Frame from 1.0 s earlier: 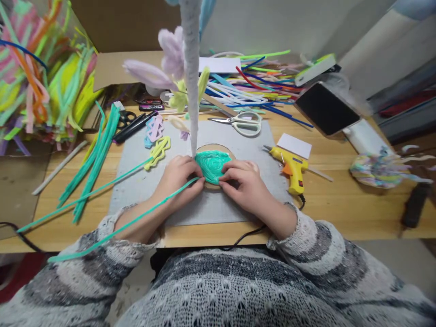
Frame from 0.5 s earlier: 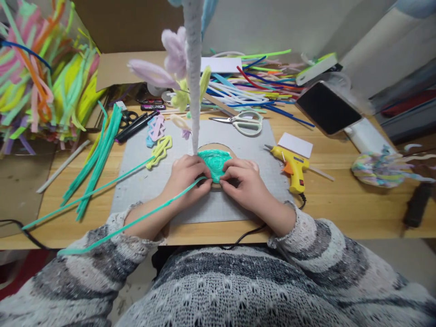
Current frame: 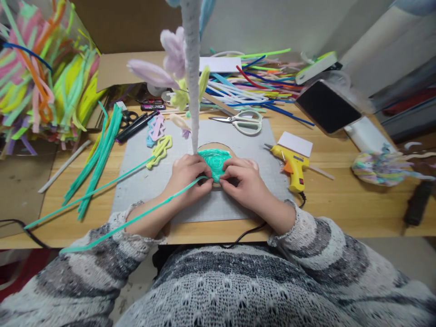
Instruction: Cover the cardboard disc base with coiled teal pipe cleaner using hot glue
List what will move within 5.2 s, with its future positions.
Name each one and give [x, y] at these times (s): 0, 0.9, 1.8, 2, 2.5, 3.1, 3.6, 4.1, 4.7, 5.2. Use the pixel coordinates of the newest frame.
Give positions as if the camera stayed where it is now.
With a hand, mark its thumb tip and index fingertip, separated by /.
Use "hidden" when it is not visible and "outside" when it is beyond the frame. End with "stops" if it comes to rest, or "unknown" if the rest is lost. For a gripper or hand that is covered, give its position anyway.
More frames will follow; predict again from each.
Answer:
long teal pipe cleaner: [140, 217] [140, 214] [137, 212] [133, 205] [148, 187] [164, 191] [160, 192] [162, 190] [165, 185] [161, 179]
left hand: [210, 180]/[209, 179] [214, 178]/[212, 180] [213, 178]/[210, 179] [204, 174]/[198, 179] [209, 194]/[216, 179] [208, 196]/[214, 181] [206, 195]/[214, 181] [205, 192]/[213, 182] [203, 190]/[217, 182] [202, 187]/[209, 179]

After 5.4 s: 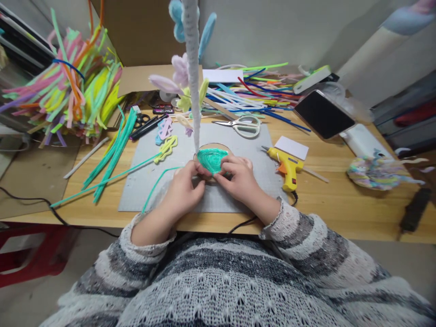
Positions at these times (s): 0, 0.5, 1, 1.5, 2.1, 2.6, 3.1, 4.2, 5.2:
long teal pipe cleaner: [165, 171] [165, 185] [179, 178] [167, 183] [165, 185] [166, 183] [165, 184] [167, 183] [198, 172]
left hand: [202, 182]/[205, 175] [207, 194]/[203, 199] [191, 195]/[191, 200] [179, 193]/[157, 202] [202, 194]/[213, 181] [202, 181]/[213, 174] [213, 172]/[216, 175] [213, 174]/[216, 175] [197, 166]/[197, 142]
right hand: [214, 175]/[220, 179] [214, 175]/[220, 180] [214, 175]/[220, 179] [214, 174]/[220, 179] [214, 174]/[219, 179] [214, 174]/[218, 179] [223, 167]/[221, 169] [219, 176]/[220, 177] [235, 190]/[230, 166]

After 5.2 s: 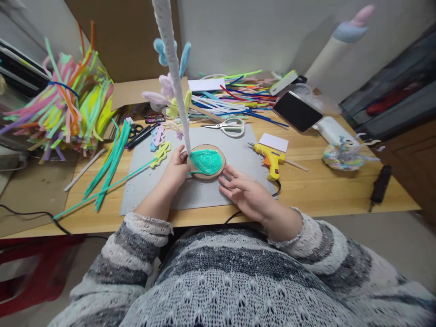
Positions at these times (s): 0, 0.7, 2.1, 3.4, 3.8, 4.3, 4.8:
long teal pipe cleaner: [192, 173] [203, 193] [205, 207] [211, 205] [210, 204] [201, 193] [194, 192]
yellow hot glue gun: [271, 158] [271, 158] [271, 159] [239, 145] [239, 144] [260, 147] [252, 168]
left hand: [191, 167]/[189, 145] [204, 198]/[194, 169] [219, 180]/[228, 171] [217, 179]/[230, 171] [218, 179]/[227, 171] [209, 182]/[216, 182] [209, 175]/[208, 173]
right hand: [226, 183]/[221, 163] [244, 166]/[239, 150] [261, 162]/[259, 168] [232, 150]/[226, 149] [232, 151]/[227, 149] [249, 156]/[245, 156] [243, 175]/[242, 177]

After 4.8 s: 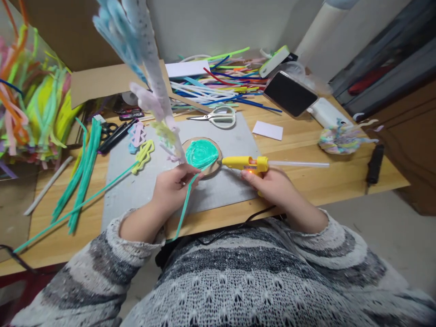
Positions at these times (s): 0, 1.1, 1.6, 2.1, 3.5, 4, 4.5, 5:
long teal pipe cleaner: [187, 199] [180, 199] [180, 200] [179, 201] [191, 210] [199, 210] [197, 209] [183, 202]
yellow hot glue gun: [248, 163] [243, 164] [236, 168] [224, 171] [263, 145] stops
left hand: [201, 177]/[200, 175] [196, 175]/[190, 171] [196, 176]/[190, 171] [196, 174]/[190, 171] [201, 187]/[207, 183] [206, 193]/[212, 190] [202, 193]/[209, 192] [189, 185]/[198, 187]
right hand: [240, 172]/[238, 173] [235, 172]/[232, 172] [227, 177]/[225, 173] [216, 181]/[217, 180] [263, 147]/[262, 155] [216, 157]/[208, 157] [211, 160]/[207, 160] [214, 161]/[208, 162]

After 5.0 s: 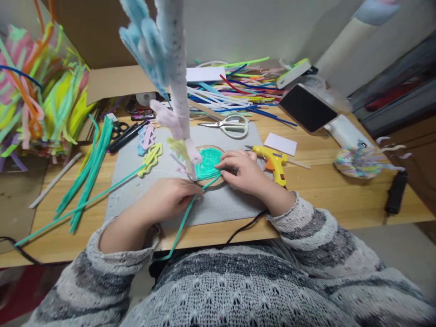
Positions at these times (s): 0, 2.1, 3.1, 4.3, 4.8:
long teal pipe cleaner: [187, 212] [147, 215] [157, 195] [163, 206] [162, 205]
left hand: [194, 194]/[203, 197] [128, 239]/[140, 228] [200, 184]/[192, 181] [197, 183]/[192, 187] [199, 185]/[191, 186]
right hand: [222, 171]/[216, 171] [220, 173]/[217, 172] [219, 173]/[216, 171] [219, 173]/[216, 172] [212, 176]/[216, 172]

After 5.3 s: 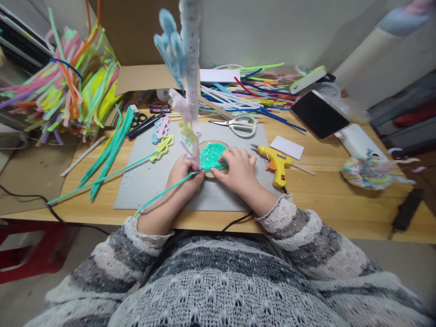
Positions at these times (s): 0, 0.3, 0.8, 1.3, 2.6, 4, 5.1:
left hand: [204, 173]/[196, 173] [205, 171]/[199, 161] [204, 170]/[199, 160] [203, 170]/[199, 159] [202, 170]/[201, 160] [203, 170]/[200, 161] [203, 170]/[204, 162]
right hand: [212, 169]/[219, 165] [214, 163]/[220, 164] [218, 187]/[209, 187] [233, 191]/[231, 190] [223, 202]/[205, 186] [230, 162]/[225, 163] [230, 163]/[226, 166]

